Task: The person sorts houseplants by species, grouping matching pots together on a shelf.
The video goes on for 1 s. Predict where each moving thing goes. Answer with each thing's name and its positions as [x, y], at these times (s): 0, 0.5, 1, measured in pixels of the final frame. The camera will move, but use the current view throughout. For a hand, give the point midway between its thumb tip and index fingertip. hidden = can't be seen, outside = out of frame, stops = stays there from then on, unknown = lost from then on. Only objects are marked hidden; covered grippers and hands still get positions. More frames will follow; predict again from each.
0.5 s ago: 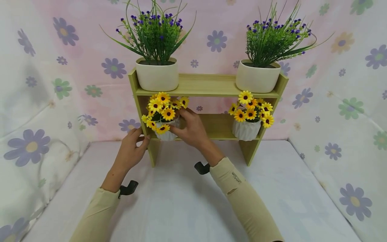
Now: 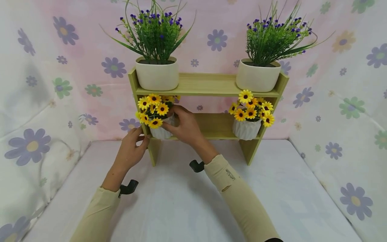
right hand: [161, 120] [160, 119] [171, 129]

